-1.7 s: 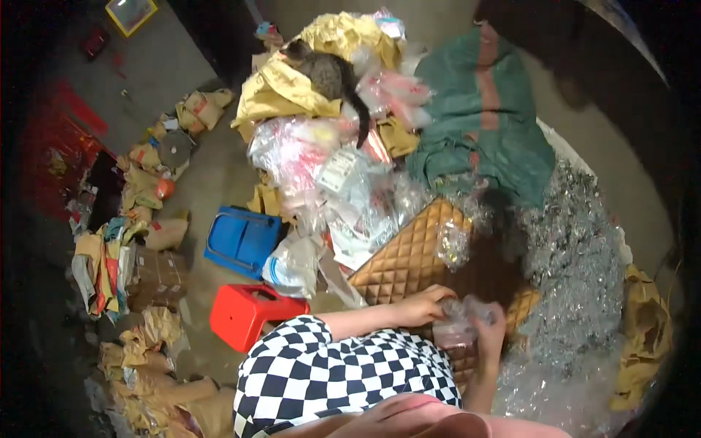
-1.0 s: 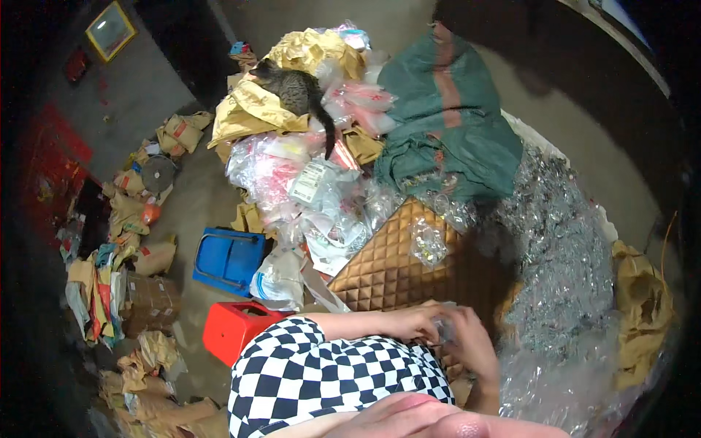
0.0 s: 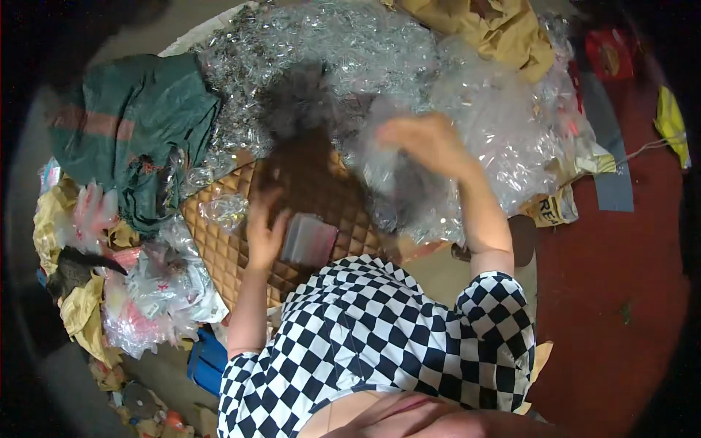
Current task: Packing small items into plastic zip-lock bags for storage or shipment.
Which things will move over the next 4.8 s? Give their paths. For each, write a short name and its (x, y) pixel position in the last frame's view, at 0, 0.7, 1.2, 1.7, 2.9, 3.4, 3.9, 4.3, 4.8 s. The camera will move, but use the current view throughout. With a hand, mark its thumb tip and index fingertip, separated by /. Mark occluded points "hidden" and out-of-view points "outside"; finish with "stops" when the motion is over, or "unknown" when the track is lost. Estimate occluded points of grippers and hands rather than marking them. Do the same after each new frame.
clear zip-lock bag: (380, 153) (462, 68) (470, 67) (457, 68) (458, 68) hidden hidden hidden hidden
clear zip-lock bag: hidden hidden hidden hidden hidden hidden hidden (280, 272) (261, 285)
left hand: (287, 221)/(284, 199) (297, 264)/(302, 248) (311, 257)/(308, 237) (318, 259)/(316, 246) (449, 88)/(446, 85) (310, 272)/(307, 255) (306, 271)/(306, 260) (271, 287)/(272, 280) (256, 288)/(251, 285)
right hand: (398, 138)/(387, 134) (475, 69)/(478, 67) (485, 64)/(484, 67) (464, 65)/(463, 75) (459, 71)/(465, 74) (476, 73)/(483, 65) (284, 151)/(280, 141) (285, 155)/(283, 148) (229, 229)/(226, 220)

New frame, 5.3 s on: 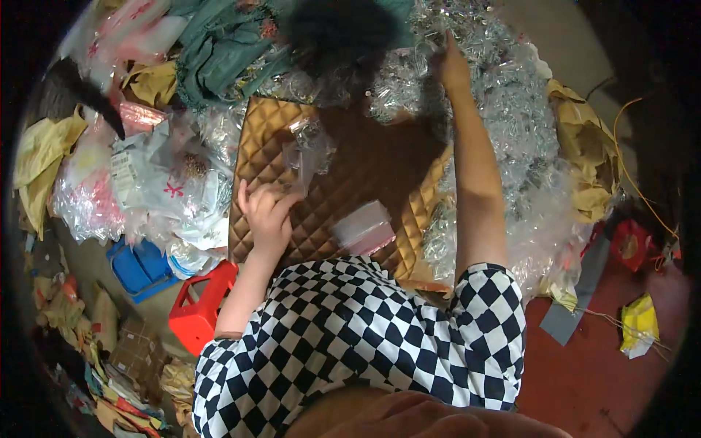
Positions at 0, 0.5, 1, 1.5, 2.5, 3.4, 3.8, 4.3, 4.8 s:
clear zip-lock bag: (307, 162) (315, 194) (363, 249) (375, 263) (412, 249) (543, 251) hidden hidden hidden
clear zip-lock bag: hidden hidden hidden hidden hidden hidden hidden (364, 242) (277, 227)
small clear packet of metal parts: hidden (442, 114) (394, 231) (416, 231) hidden hidden hidden hidden hidden
left hand: (288, 206)/(295, 193) (309, 203)/(318, 191) (351, 262)/(361, 260) (362, 276)/(379, 273) (373, 231)/(388, 219) (345, 234)/(350, 227) (345, 232)/(348, 228) (347, 258)/(341, 254) (270, 253)/(267, 243)
right hand: (435, 54)/(441, 39) (445, 104)/(437, 95) (404, 227)/(393, 214) (412, 241)/(410, 220) (425, 252)/(421, 243) (556, 245)/(553, 240) (520, 216)/(522, 207) (464, 182)/(462, 171) (339, 149)/(339, 129)

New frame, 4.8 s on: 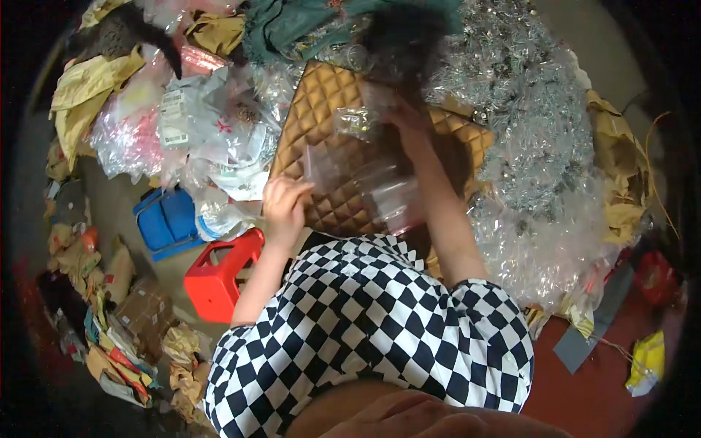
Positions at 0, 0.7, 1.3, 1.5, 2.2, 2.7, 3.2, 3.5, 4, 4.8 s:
clear zip-lock bag: (322, 168) (377, 162) (410, 188) (409, 204) (430, 239) (433, 235) (514, 230) hidden hidden hidden
clear zip-lock bag: hidden hidden hidden hidden hidden hidden hidden hidden (368, 174) (342, 204)
small clear packet of metal parts: hidden (443, 57) (434, 203) (425, 241) hidden hidden hidden hidden hidden hidden
left hand: (309, 192)/(309, 180) (348, 167)/(352, 162) (392, 205)/(404, 203) (393, 216)/(410, 217) (413, 254)/(426, 254) (415, 248)/(430, 250) (377, 196)/(392, 179) (361, 199)/(372, 190) (352, 180)/(345, 173) (332, 188)/(335, 185)
right hand: (390, 114)/(392, 98) (445, 51)/(451, 44) (429, 213)/(424, 207) (434, 231)/(429, 222) (435, 242)/(435, 233) (444, 264)/(441, 239) (523, 246)/(525, 243) (543, 216)/(554, 210) (541, 178)/(543, 173) (408, 115)/(410, 99)

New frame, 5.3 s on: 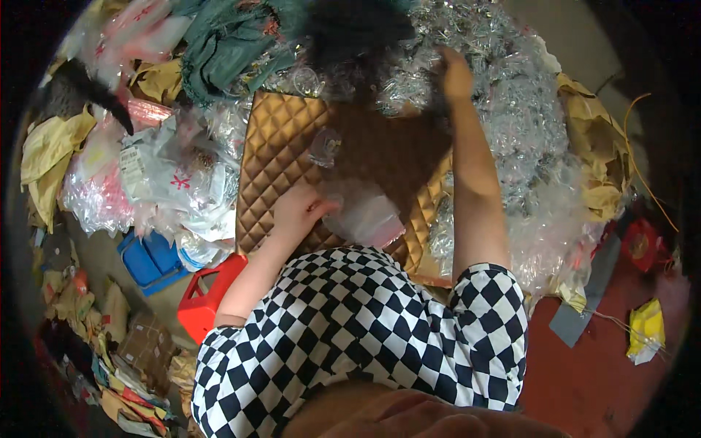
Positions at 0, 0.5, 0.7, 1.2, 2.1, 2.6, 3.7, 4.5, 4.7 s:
clear zip-lock bag: (348, 203) (341, 168) (342, 211) (366, 255) (503, 229) hidden hidden hidden hidden
clear zip-lock bag: hidden hidden hidden hidden hidden (372, 226) (334, 181) (326, 202) (306, 244)
small clear packet of metal parts: (436, 64) (431, 150) (394, 188) hidden hidden hidden hidden hidden hidden
small clear packet of metal parts: hidden hidden hidden hidden hidden hidden (445, 54) (418, 120) (405, 124)
left hand: (326, 204)/(321, 196) (311, 204)/(321, 185) (322, 230)/(341, 211) (355, 270)/(369, 269) (351, 238)/(359, 229) (350, 241)/(347, 237) (320, 194)/(315, 192) (300, 236)/(303, 211) (293, 240)/(297, 224)
right hand: (439, 65)/(439, 46) (443, 155)/(432, 141) (398, 195)/(404, 168) (376, 263)/(372, 247) (500, 226)/(509, 218) (430, 183)/(433, 169) (441, 64)/(450, 53) (423, 126)/(428, 118) (414, 132)/(418, 120)

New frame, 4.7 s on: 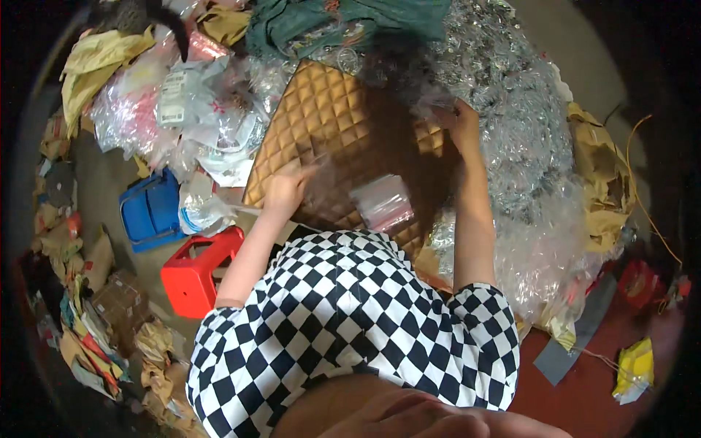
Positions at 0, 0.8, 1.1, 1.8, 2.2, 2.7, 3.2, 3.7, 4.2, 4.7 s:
clear zip-lock bag: (321, 184) (332, 216) (337, 181) (403, 210) (434, 209) (524, 232) hidden hidden hidden hidden
clear zip-lock bag: hidden hidden hidden hidden hidden hidden hidden (352, 192) (324, 175) (334, 106)
small clear packet of metal parts: (434, 104) (414, 104) (406, 141) hidden hidden hidden hidden hidden hidden hidden
left hand: (310, 177)/(318, 161) (312, 214)/(321, 205) (323, 191)/(337, 183) (375, 224)/(400, 226) (418, 208)/(438, 212) (374, 207)/(379, 199) (368, 207)/(368, 204) (332, 191)/(331, 188) (325, 169)/(314, 164) (316, 132)/(326, 113)
right hand: (441, 111)/(446, 103) (402, 108)/(418, 98) (412, 157)/(416, 134) (408, 225)/(410, 212) (439, 231)/(442, 223) (525, 228)/(530, 225) (543, 169)/(543, 167) (399, 99)/(399, 88) (360, 62)/(369, 56) (474, 74)/(478, 67)

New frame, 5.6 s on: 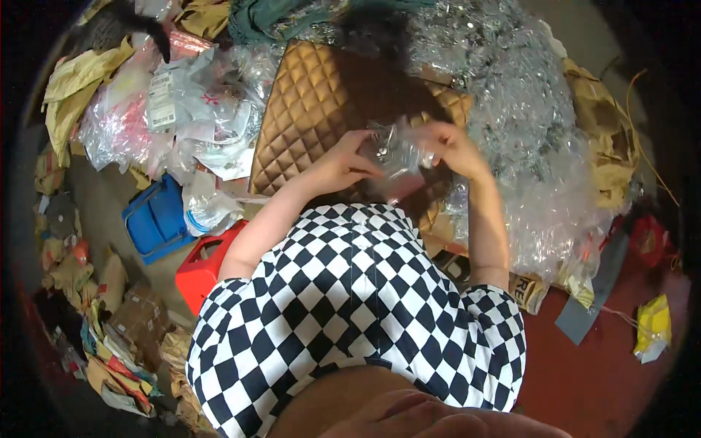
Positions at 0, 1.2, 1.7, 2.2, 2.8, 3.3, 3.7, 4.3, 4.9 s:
clear zip-lock bag: (386, 153) (421, 176) (528, 193) hidden hidden hidden hidden hidden hidden
clear zip-lock bag: hidden hidden hidden hidden (351, 163) (347, 159) (321, 127) (316, 126) (367, 149)
left hand: (367, 175)/(381, 170) (405, 189)/(423, 188) (367, 188)/(377, 175) (367, 182)/(378, 167) (332, 166)/(334, 163) (334, 153)/(329, 153) (310, 123)/(307, 118) (300, 140)/(297, 120) (354, 162)/(369, 156)
right hand: (420, 146)/(413, 136) (430, 194)/(427, 190) (527, 194)/(535, 185) (514, 137)/(513, 134) (388, 125)/(385, 105) (336, 36)/(349, 24) (366, 48)/(359, 41) (331, 24)/(342, 15) (381, 148)/(375, 130)

